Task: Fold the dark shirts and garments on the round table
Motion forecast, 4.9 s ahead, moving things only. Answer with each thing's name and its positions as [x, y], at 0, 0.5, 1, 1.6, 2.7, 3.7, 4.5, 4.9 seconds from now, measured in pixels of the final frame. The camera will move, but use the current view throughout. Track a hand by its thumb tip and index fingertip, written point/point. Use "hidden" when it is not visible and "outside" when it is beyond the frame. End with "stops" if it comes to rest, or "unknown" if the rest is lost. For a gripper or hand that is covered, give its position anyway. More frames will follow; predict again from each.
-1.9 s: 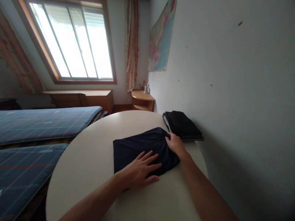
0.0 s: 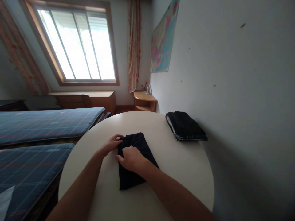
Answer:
navy polo shirt: [137, 157] [136, 159] [138, 163] [143, 159] [150, 152] [175, 117] [184, 121] [184, 123]
left hand: [125, 141]/[124, 138] [128, 137]/[128, 135] [130, 142]/[128, 136] [135, 140]/[133, 134] [143, 143]/[140, 136] [138, 147]/[136, 140] stops
right hand: [116, 155]/[123, 155] [124, 161]/[123, 157] [139, 148]/[141, 142] [144, 146]/[147, 137] [156, 141]/[153, 134] [175, 108]/[171, 102] [179, 110]/[182, 110] [174, 117]/[179, 115]

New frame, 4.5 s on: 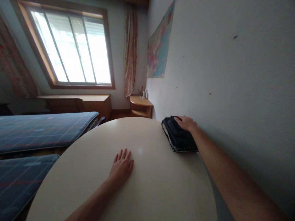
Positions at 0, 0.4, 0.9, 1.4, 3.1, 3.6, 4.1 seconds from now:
navy polo shirt: [181, 130] [180, 132] [186, 133] [186, 133] [153, 129] [152, 167] [146, 182]
left hand: [131, 161]/[130, 152] [131, 161]/[130, 152] [135, 163]/[135, 153] [137, 168]/[136, 154] unknown
right hand: [175, 119]/[178, 117] [170, 125]/[175, 123] [142, 156]/[144, 146] [143, 162]/[144, 151] [174, 98]/[171, 104] [161, 135]/[163, 142] [145, 158]/[146, 159]

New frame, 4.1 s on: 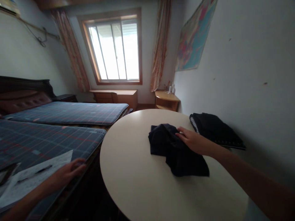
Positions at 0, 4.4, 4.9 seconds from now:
navy polo shirt: [176, 150] [153, 117] [149, 137]
black trousers: [216, 129] [216, 129] [215, 123]

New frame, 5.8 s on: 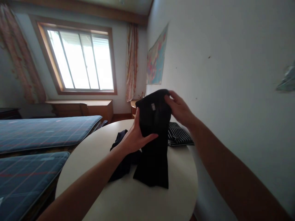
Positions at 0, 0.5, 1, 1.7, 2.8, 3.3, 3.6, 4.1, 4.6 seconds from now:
black trousers: [153, 136] [148, 137] [139, 130] [150, 132] [121, 107] [116, 118] [130, 149] [126, 148] [132, 149]
left hand: [156, 136]/[142, 110] [143, 104]/[137, 102] [127, 97]/[121, 90] [129, 105]/[125, 99] [99, 71]/[94, 71] [114, 92]/[113, 88] [130, 138]/[126, 139] [118, 132]/[114, 125] [131, 146]/[133, 138]
right hand: [164, 95]/[160, 94] [147, 154]/[154, 138] [181, 119]/[179, 123] [175, 121]/[171, 121] [142, 120]/[142, 118] [134, 122]/[130, 121] unknown

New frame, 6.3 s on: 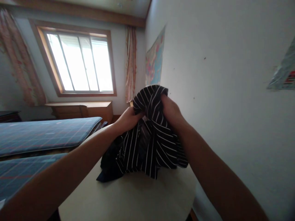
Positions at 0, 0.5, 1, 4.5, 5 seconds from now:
black shirt with white stripes: [151, 135] [117, 108] [128, 151] [125, 161] [125, 161]
dark gray garment: hidden [172, 137] [174, 133] [123, 142] [123, 142]
left hand: [149, 115]/[148, 114] [112, 86]/[113, 83] [135, 146]/[134, 132] [166, 172]/[185, 191] unknown

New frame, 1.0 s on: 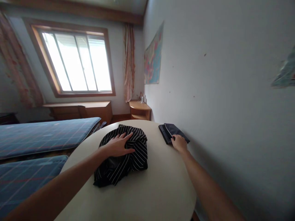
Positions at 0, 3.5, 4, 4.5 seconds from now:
black shirt with white stripes: [125, 153] [119, 169] stops
dark gray garment: [173, 133] [119, 145] stops
black trousers with white label: hidden [168, 134] [169, 141] [160, 158]
left hand: [133, 148]/[132, 133] [165, 183]/[187, 204] unknown
right hand: [172, 139]/[172, 137] [182, 121]/[182, 121] [200, 80]/[193, 78] [171, 85]/[164, 88]

